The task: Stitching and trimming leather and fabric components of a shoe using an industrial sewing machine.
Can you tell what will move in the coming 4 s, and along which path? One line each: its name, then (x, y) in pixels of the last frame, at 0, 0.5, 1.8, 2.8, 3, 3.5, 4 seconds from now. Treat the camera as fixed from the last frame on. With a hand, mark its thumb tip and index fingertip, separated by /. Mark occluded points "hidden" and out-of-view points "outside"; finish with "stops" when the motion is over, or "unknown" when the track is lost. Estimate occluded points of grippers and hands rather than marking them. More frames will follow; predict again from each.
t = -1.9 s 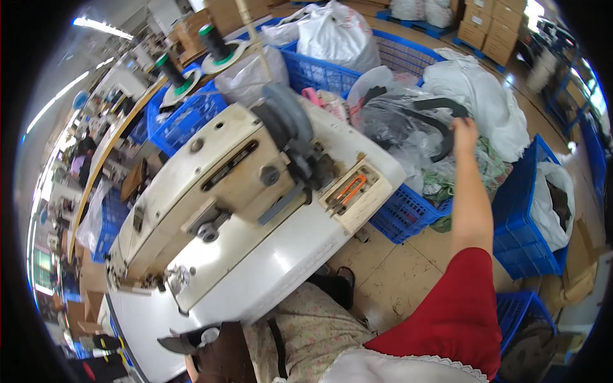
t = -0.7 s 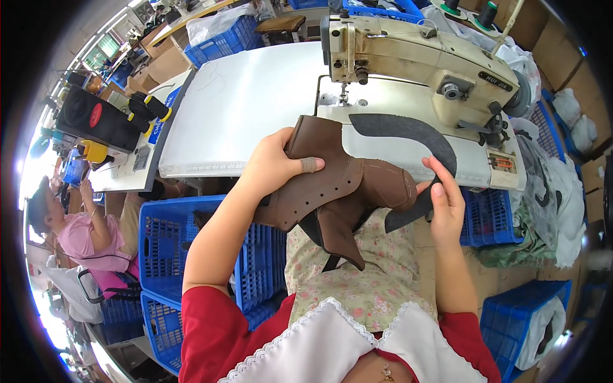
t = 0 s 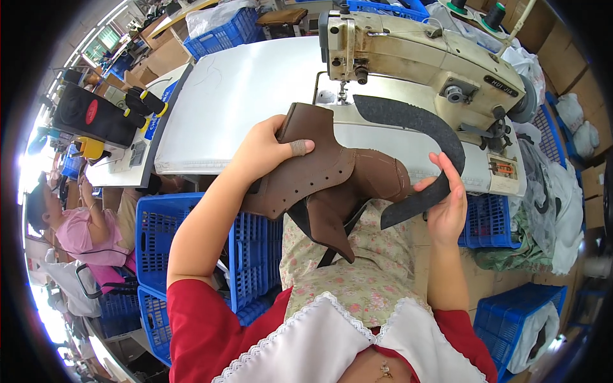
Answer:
brown leather shoe upper: (328, 174) (321, 173) (321, 157) (337, 223) (333, 239) (332, 241) (309, 160)
curved black fabric strip: (450, 144) (454, 147) (400, 119) (410, 118) (410, 118) (410, 118) (420, 131)
left hand: (314, 146)/(297, 130) (310, 141)/(297, 127) (318, 123)/(313, 113) (346, 175)/(340, 151) (350, 198)/(345, 175) (352, 199)/(349, 174) (321, 123)/(312, 114)
right hand: (466, 186)/(440, 155) (457, 187)/(437, 155) (391, 137)/(394, 129) (331, 225)/(318, 218) (324, 234)/(312, 230) (335, 223)/(322, 222) (397, 120)/(395, 113)

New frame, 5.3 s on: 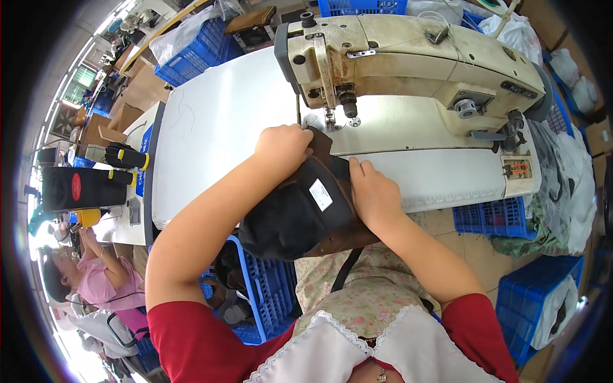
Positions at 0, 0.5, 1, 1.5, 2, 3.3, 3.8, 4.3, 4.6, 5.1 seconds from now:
brown leather shoe upper: (306, 206) (306, 203) (310, 205) (303, 214) (299, 211) (320, 203) (321, 196) (319, 192) stops
curved black fabric strip: (343, 170) (341, 170) (346, 173) (396, 202) (353, 219) (379, 205) (385, 193) (386, 189) stops
left hand: (316, 161)/(299, 141) (294, 219)/(306, 157) (305, 191)/(317, 160) (313, 188)/(318, 161) (311, 188)/(322, 163) (318, 174)/(319, 146) (325, 160)/(319, 138) (326, 156)/(320, 136) (325, 153)/(320, 133) (325, 151)/(320, 133)
right hand: (358, 185)/(355, 161) (357, 184)/(354, 161) (360, 179)/(346, 157) (365, 168)/(340, 161) (327, 164)/(317, 145) (352, 148)/(348, 145) (355, 138)/(351, 132) (356, 134)/(352, 127) stops

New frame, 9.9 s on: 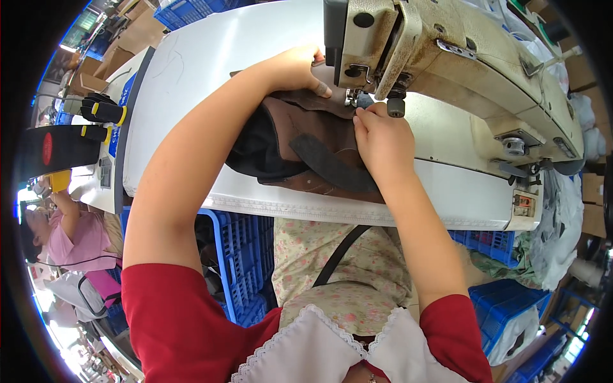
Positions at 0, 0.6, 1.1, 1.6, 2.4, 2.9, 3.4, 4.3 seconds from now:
brown leather shoe upper: (302, 134) (336, 145) (295, 121) (290, 125) (284, 129) (283, 122) (281, 109) (278, 86)
curved black fabric strip: (345, 176) (367, 137) (363, 106) (352, 116) (355, 155) (362, 150) (355, 143) (341, 136)
left hand: (327, 99)/(319, 66) (283, 130)/(277, 133) (365, 138)/(360, 122) (356, 147)/(368, 128) (345, 154)/(356, 147) (351, 151)/(360, 143) (346, 145)/(355, 138) (328, 130)/(335, 129)
right hand: (358, 119)/(360, 116) (396, 154)/(387, 130) (380, 112)/(372, 101) (375, 124)/(366, 111) (384, 144)/(365, 124) (384, 153)/(367, 122) (375, 148)/(364, 121) (356, 136)/(355, 117)

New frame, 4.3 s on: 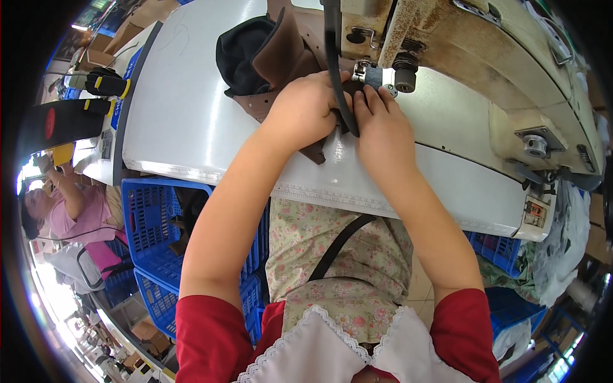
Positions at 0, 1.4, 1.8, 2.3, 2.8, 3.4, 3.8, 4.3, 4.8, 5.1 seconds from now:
brown leather shoe upper: (280, 57) (284, 55) (283, 53) (283, 48) (285, 35) (283, 32) (285, 32) (282, 31) (283, 23) (284, 25)
curved black fabric strip: (347, 115) (353, 109) (352, 110) (357, 99) (345, 110) (329, 118) (323, 120) (320, 119) (324, 111) (323, 110)
left hand: (333, 107)/(341, 107) (324, 98)/(349, 93) (324, 96)/(348, 93) (326, 88)/(347, 88) (324, 90)/(345, 89) (334, 104)/(345, 93) (332, 104)/(346, 93) (331, 103)/(341, 94) (337, 92)/(345, 83) (330, 94)/(337, 83)
right hand: (363, 116)/(363, 96) (369, 128)/(364, 106) (363, 130)/(363, 104) (364, 120)/(365, 96) (365, 132)/(362, 115) (356, 142)/(352, 127) (355, 141)/(349, 127) (354, 144)/(347, 125) (355, 131)/(352, 113) (356, 132)/(354, 114)

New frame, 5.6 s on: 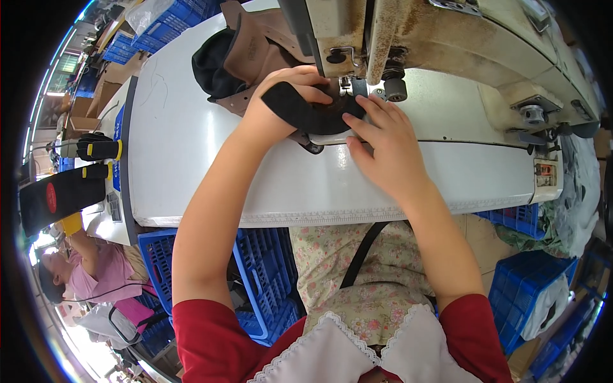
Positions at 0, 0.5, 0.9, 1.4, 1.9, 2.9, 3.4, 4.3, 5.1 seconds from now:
brown leather shoe upper: (251, 56) (245, 60) (243, 65) (236, 75) (235, 76) (249, 45) (249, 42) (238, 59) (252, 89)
curved black fabric strip: (321, 122) (321, 119) (323, 117) (329, 115) (324, 115) (340, 105) (339, 110) (333, 113) (330, 125)
left hand: (316, 108)/(323, 99) (316, 111)/(324, 97) (314, 110)/(324, 97) (314, 112)/(330, 93) (313, 117)/(327, 94) (273, 114)/(279, 66) (276, 101)/(280, 62) (266, 118)/(286, 88) (292, 153)/(298, 125)
right hand: (355, 138)/(350, 120) (350, 139)/(347, 119) (351, 136)/(352, 114) (352, 130)/(356, 104) (331, 132)/(339, 112) (343, 126)/(346, 117) (343, 126)/(346, 118) (339, 133)/(341, 117) (350, 136)/(348, 118)

